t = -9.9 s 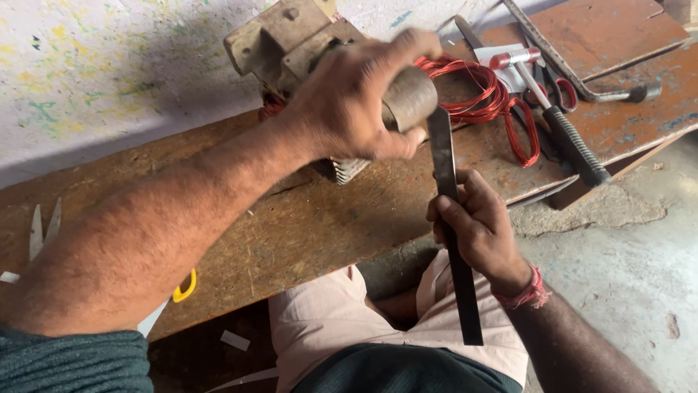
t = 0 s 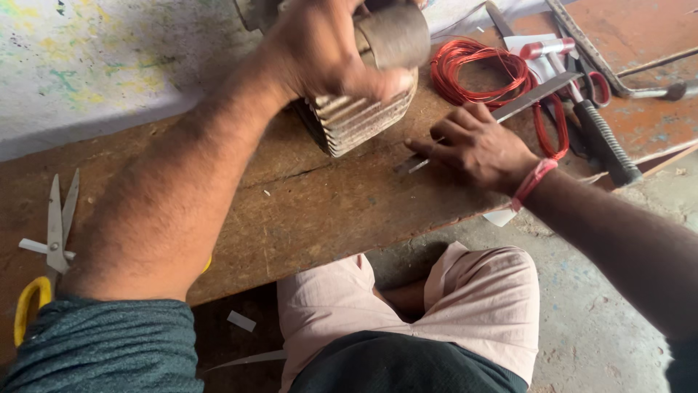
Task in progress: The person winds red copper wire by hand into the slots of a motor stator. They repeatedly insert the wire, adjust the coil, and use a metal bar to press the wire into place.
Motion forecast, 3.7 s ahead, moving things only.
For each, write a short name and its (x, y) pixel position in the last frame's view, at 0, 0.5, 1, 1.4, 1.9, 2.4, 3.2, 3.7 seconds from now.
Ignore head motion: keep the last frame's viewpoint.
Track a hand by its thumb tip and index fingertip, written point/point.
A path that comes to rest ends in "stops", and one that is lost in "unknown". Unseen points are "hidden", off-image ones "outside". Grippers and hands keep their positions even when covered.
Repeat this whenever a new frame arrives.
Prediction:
finned metal motor stator: (344, 60) (341, 69) (343, 66) (349, 67) (353, 69) (349, 74) stops
flat dark metal bar: (491, 118) (510, 107) (510, 106) (512, 108) (512, 108) (510, 110) (504, 113) (503, 112)
left hand: (390, 79)/(400, 11) (408, 136)/(432, 73) (409, 159)/(418, 77) outside outside/(290, 7) outside outside/(302, 0) outside
right hand: (446, 156)/(410, 139) (464, 152)/(439, 114) (441, 151)/(440, 112) stops

